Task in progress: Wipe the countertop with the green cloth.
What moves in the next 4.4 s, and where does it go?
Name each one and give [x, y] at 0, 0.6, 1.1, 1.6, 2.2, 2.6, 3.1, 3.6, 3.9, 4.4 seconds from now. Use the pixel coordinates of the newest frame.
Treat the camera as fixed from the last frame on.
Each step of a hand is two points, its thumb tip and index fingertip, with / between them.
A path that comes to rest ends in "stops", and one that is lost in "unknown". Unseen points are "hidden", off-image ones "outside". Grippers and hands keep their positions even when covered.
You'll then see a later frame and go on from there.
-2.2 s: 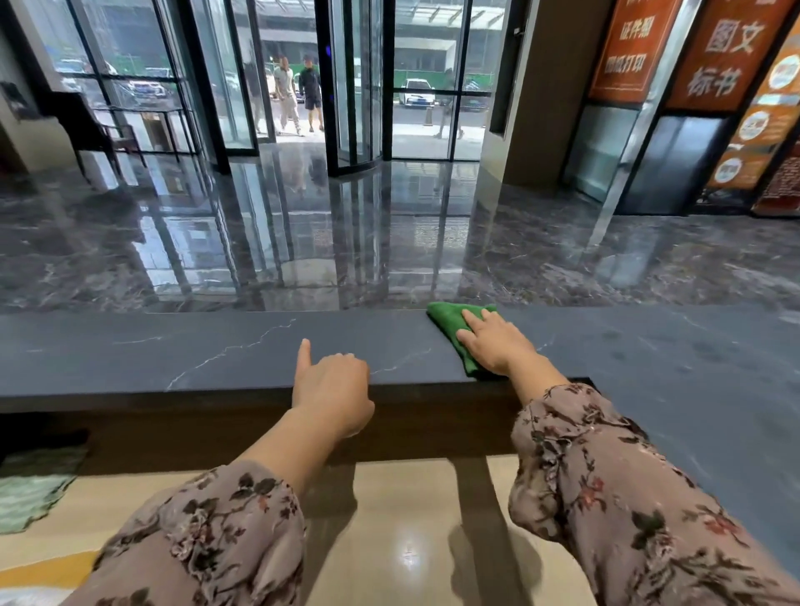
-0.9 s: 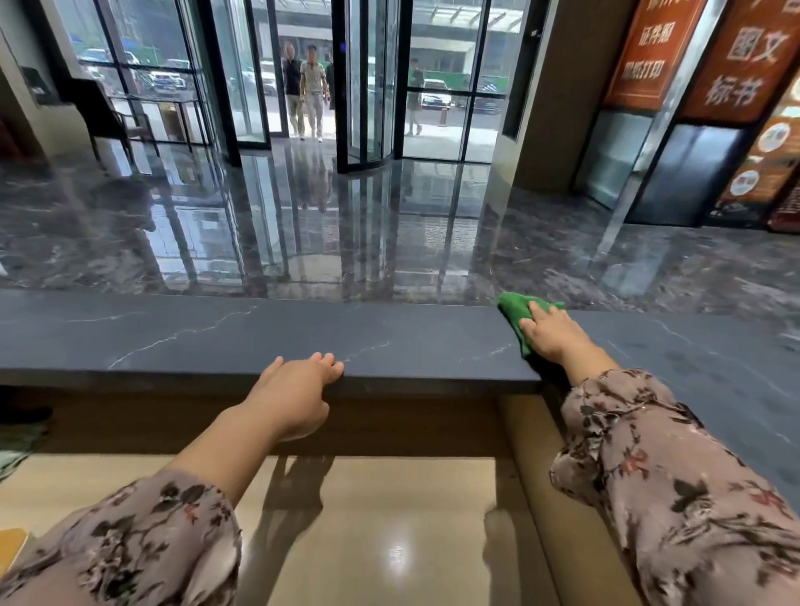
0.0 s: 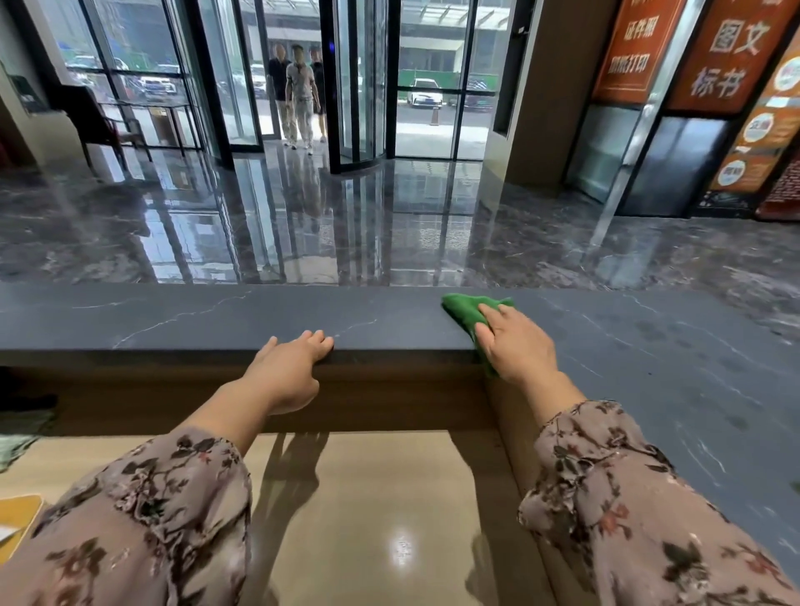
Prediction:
green cloth: [471, 315] [463, 329] [273, 326] [234, 319] [478, 313] [595, 330] [599, 364] [601, 372] [602, 371] [659, 344]
left hand: [300, 372]/[333, 325] [237, 377]/[261, 324] [112, 394]/[155, 340] [150, 373]/[193, 323] [305, 376]/[331, 324] [380, 409]/[408, 353] [439, 477]/[468, 405] [549, 491]/[559, 420] [619, 425]/[590, 374] [607, 422]/[580, 401]
right hand: [479, 320]/[483, 301] [417, 330]/[462, 323] [206, 345]/[264, 319] [216, 355]/[232, 309] [497, 332]/[489, 307] [617, 351]/[612, 320] [633, 397]/[609, 353] [627, 405]/[607, 363] [614, 403]/[603, 360] [679, 368]/[659, 331]

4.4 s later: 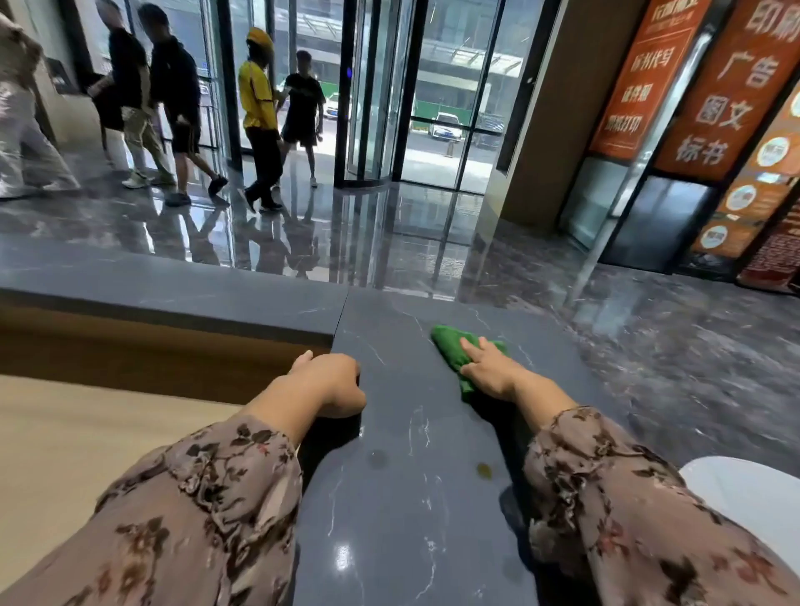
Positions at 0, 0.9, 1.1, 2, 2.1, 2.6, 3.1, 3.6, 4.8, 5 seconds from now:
green cloth: [458, 347] [409, 329] [507, 335] [425, 303] [475, 308] [372, 289] [479, 306] [540, 337] [573, 392] [581, 396]
left hand: [354, 396]/[356, 381] [379, 409]/[360, 362] [377, 413]/[360, 361] [384, 414]/[364, 361] [384, 413]/[365, 358] [378, 415]/[363, 362] [380, 417]/[364, 363] [383, 418]/[359, 366] [345, 406]/[352, 399] [335, 403]/[318, 379]
right hand: [463, 368]/[466, 337] [417, 341]/[417, 319] [510, 346]/[518, 327] [430, 315]/[433, 295] [477, 319]/[483, 301] [374, 306]/[372, 286] [484, 315]/[486, 298] [541, 353]/[546, 331] [583, 419]/[584, 382] [585, 424]/[592, 389]

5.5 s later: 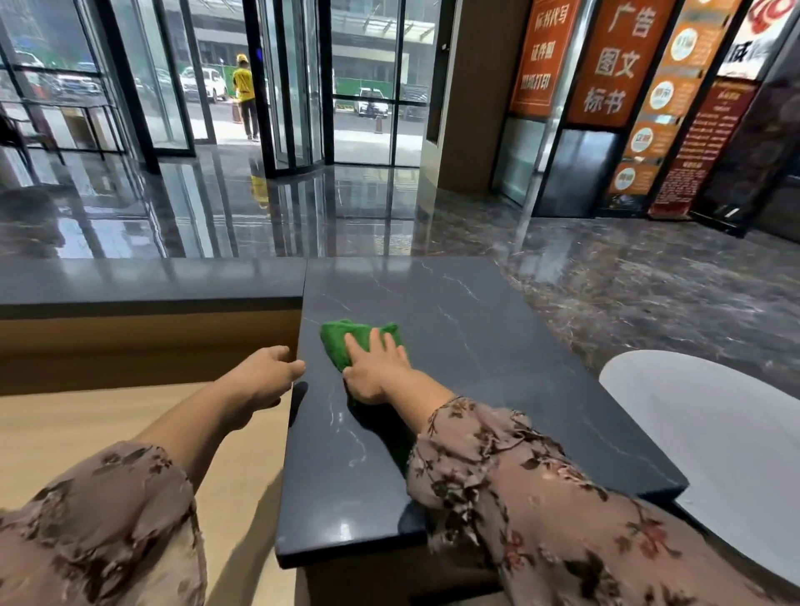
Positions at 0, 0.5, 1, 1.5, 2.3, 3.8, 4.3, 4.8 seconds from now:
green cloth: [351, 339] [547, 353] [390, 376] [539, 392] [394, 429] [440, 381] [298, 371] [405, 313]
left hand: [306, 364]/[290, 352] [310, 402]/[320, 377] [300, 421]/[302, 392] [308, 442]/[318, 418] [305, 446]/[313, 442] [235, 414]/[245, 430] [219, 387]/[230, 397] [255, 338]/[263, 353]
right hand: [351, 370]/[352, 331] [557, 376]/[560, 344] [386, 414]/[393, 363] [555, 420]/[551, 380] [396, 468]/[398, 411] [451, 404]/[456, 367] [290, 408]/[299, 360] [418, 327]/[418, 301]

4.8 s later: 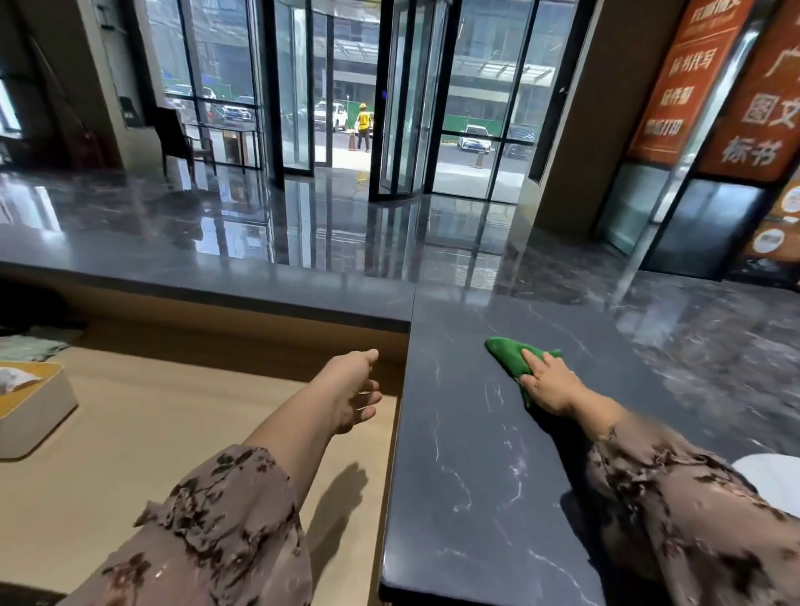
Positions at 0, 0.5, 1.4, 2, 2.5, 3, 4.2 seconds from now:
green cloth: [512, 356] [391, 372] [394, 311] [387, 403] [366, 520] [381, 528] [748, 502]
left hand: [376, 355]/[379, 371] [377, 345]/[379, 364] [347, 350]/[357, 370] [349, 356]/[358, 378] [336, 439]/[345, 462] [350, 470]/[357, 501] [596, 486]/[606, 516]
right hand: [525, 374]/[527, 346] [396, 391]/[383, 364] [406, 309]/[394, 311] [380, 369]/[383, 382] [357, 476]/[364, 488] [386, 577]/[387, 533] [755, 544]/[770, 500]

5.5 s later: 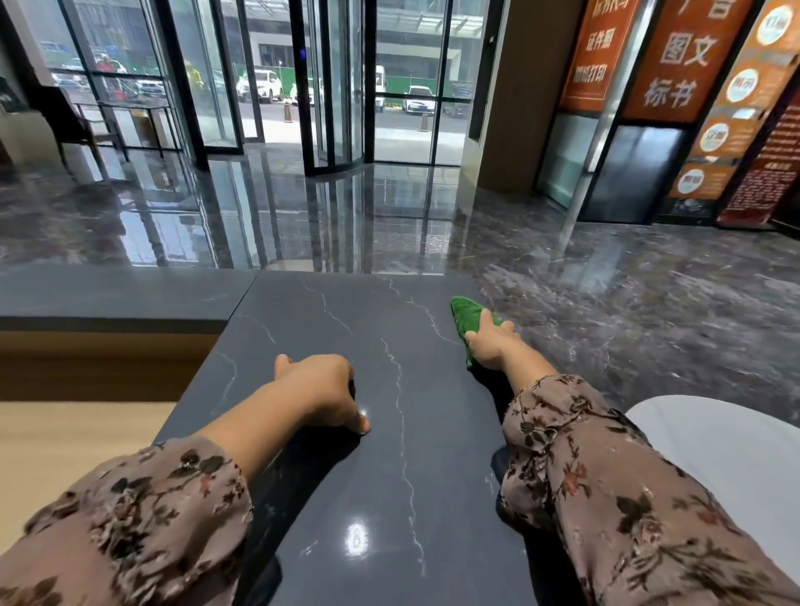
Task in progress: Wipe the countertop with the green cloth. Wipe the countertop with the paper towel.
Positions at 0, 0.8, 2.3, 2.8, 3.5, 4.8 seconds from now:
green cloth: [469, 319] [516, 448] outside outside [122, 387] [164, 385]
left hand: [374, 417]/[346, 396] [311, 506]/[282, 455] outside outside outside outside
right hand: [472, 335]/[490, 310] [530, 488]/[543, 436] outside outside [112, 387]/[124, 367] outside

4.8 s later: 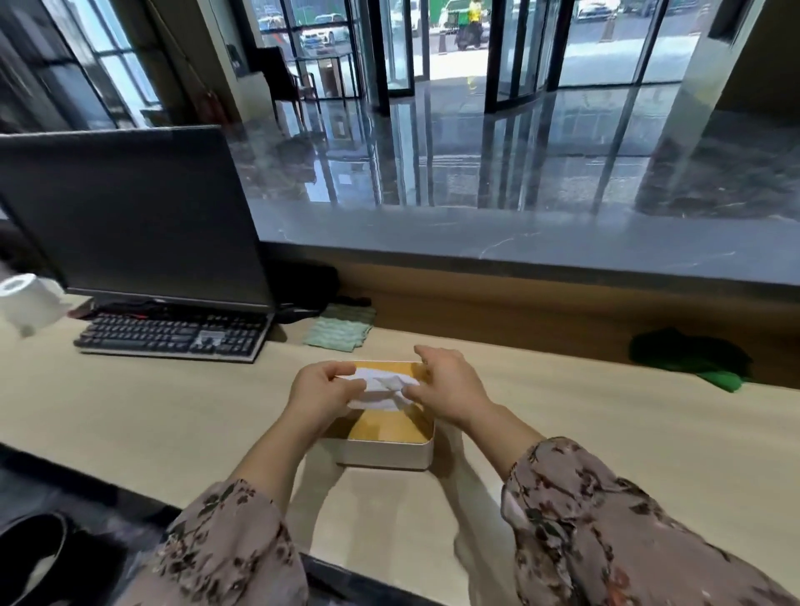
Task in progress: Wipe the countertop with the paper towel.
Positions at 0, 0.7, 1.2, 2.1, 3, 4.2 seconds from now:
white paper towel: [381, 387] [377, 374] [415, 321] [657, 525] outside outside
left hand: [361, 387]/[354, 374] [357, 387]/[352, 371] [396, 310]/[400, 308] [588, 477]/[599, 476] [603, 557]/[579, 457] [562, 511]/[574, 453]
right hand: [404, 384]/[415, 349] [401, 354]/[389, 348] [437, 330]/[439, 325] outside/[690, 593] outside [770, 519]/outside

